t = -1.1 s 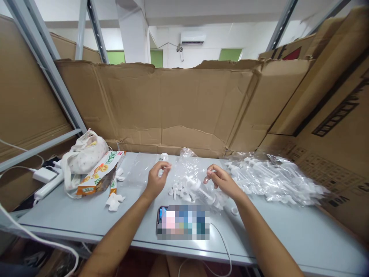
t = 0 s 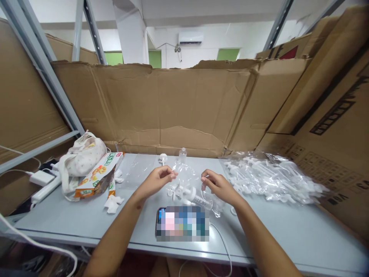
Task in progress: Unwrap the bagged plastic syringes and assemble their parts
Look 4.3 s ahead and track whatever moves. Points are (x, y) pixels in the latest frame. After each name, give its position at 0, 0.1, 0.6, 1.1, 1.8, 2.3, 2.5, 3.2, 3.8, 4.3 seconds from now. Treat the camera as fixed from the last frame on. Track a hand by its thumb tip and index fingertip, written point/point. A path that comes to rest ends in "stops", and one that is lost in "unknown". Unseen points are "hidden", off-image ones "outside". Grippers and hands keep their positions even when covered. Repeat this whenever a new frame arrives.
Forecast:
clear plastic bag: (195, 185) (195, 187) (198, 195) (194, 193) (193, 164) (202, 158) (210, 157) (218, 155) (222, 152) (198, 172)
clear graduated syringe barrel: (197, 198) (198, 198) (201, 201) (202, 199) (180, 167) (172, 163) (164, 162) (164, 173) (165, 181) (165, 181)
white syringe plunger with collar: hidden hidden hidden hidden (196, 162) (187, 160) (178, 157) (174, 169) (174, 171) hidden
left hand: (175, 176)/(174, 179) (175, 176)/(175, 181) (182, 209)/(193, 193) (187, 197)/(195, 190) (172, 173)/(173, 166) (161, 169)/(163, 162) (153, 167)/(156, 161) (157, 175)/(160, 170) (161, 188)/(159, 184) (168, 169)/(170, 163)
right hand: (202, 178)/(203, 182) (202, 179)/(203, 183) (203, 183)/(203, 187) (203, 183)/(201, 183) (224, 166)/(210, 160) (228, 162)/(226, 159) (236, 160)/(235, 157) (238, 155)/(235, 149) (250, 156)/(247, 153) (224, 163)/(220, 159)

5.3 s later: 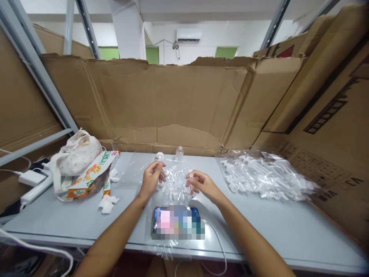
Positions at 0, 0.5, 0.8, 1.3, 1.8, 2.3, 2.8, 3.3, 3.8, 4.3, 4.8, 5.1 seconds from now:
clear plastic bag: (172, 206) (189, 174) (184, 166) (178, 160) (184, 159) (192, 152) (187, 155) (182, 160) (182, 159) (182, 162) (172, 152) (148, 154)
left hand: (164, 163)/(166, 168) (175, 175)/(173, 177) (170, 169)/(169, 173) (164, 165)/(163, 168) (170, 170)/(168, 169) (178, 187)/(183, 176) (175, 175)/(179, 173) (174, 173)/(177, 170) (174, 172)/(177, 167) (171, 170)/(168, 156) (159, 168)/(163, 158) (132, 171)/(134, 160)
right hand: (188, 180)/(188, 180) (203, 166)/(203, 170) (193, 176)/(194, 176) (191, 180)/(191, 181) (196, 172)/(198, 177) (204, 168)/(202, 170) (198, 194)/(195, 160) (193, 180)/(203, 156) (192, 176)/(189, 171) (196, 172)/(196, 160) (194, 181)/(196, 161) (197, 178)/(196, 160)

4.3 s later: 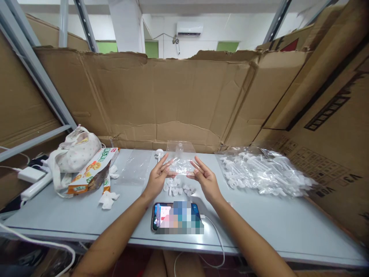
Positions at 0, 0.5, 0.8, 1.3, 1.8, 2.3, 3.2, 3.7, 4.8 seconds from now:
clear plastic bag: (181, 158) (172, 148) (147, 151) (139, 168) stops
clear graduated syringe barrel: hidden (160, 179) (160, 179) (160, 179) (159, 178) (165, 165) (199, 171) (197, 173) (190, 183)
white syringe plunger with collar: hidden hidden (170, 168) (170, 168) (170, 167) (177, 158) (215, 166) (212, 165) (205, 172)
small white nozzle cap: hidden hidden (152, 185) (152, 185) hidden hidden hidden (182, 180) (176, 189)
left hand: (171, 166)/(167, 153) (158, 164)/(162, 155) (131, 168)/(133, 157) (120, 175)/(122, 169) (159, 179)/(159, 169) (164, 171)/(165, 159) (187, 180)/(187, 171) (185, 181)/(180, 187) (189, 198)/(186, 200)
right hand: (196, 169)/(195, 156) (193, 177)/(195, 157) (196, 175)/(196, 156) (196, 174)/(195, 158) (193, 176)/(189, 163) (194, 173)/(193, 162) (194, 172)/(191, 171) (192, 175)/(192, 179) (186, 193)/(183, 177)

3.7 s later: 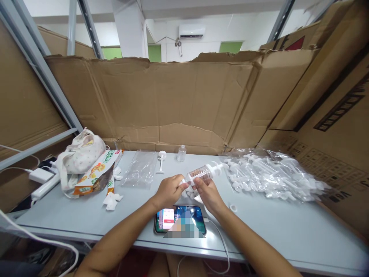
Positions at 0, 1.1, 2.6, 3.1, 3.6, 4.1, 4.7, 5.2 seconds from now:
clear graduated syringe barrel: (199, 175) (192, 185) (196, 177) (198, 177) (198, 180) (207, 170) (240, 178) (221, 194)
white syringe plunger with collar: (215, 168) (207, 175) (213, 172) (216, 173) (220, 179) (225, 166) (259, 168) (228, 179)
small white nozzle cap: (184, 182) (178, 191) (183, 181) (179, 181) (180, 182) hidden hidden hidden
left hand: (188, 183)/(182, 189) (192, 201)/(188, 202) (183, 180)/(184, 187) (186, 186)/(183, 179) (178, 174)/(181, 197) (167, 176)/(170, 168) (164, 185)/(169, 181) (165, 184)/(173, 181)
right hand: (195, 177)/(194, 182) (188, 195)/(185, 180) (192, 182)/(191, 172) (193, 182)/(194, 170) (193, 186)/(194, 171) (203, 172)/(202, 168) (240, 176)/(232, 175) (218, 193)/(218, 197)

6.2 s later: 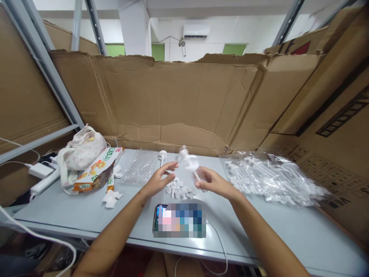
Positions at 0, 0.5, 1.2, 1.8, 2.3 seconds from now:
clear graduated syringe barrel: (196, 175) (182, 188) (189, 176) (189, 171) (213, 156)
white syringe plunger with collar: (187, 159) (166, 179) (172, 168) (171, 173) (163, 155)
left hand: (176, 174)/(178, 165) (174, 171)/(173, 171) (165, 168)/(172, 160) (172, 177)/(173, 174) (159, 163)/(164, 158)
right hand: (195, 183)/(192, 177) (178, 193)/(178, 182) (185, 184)/(188, 171) (189, 177)/(194, 164) (205, 160)/(208, 150)

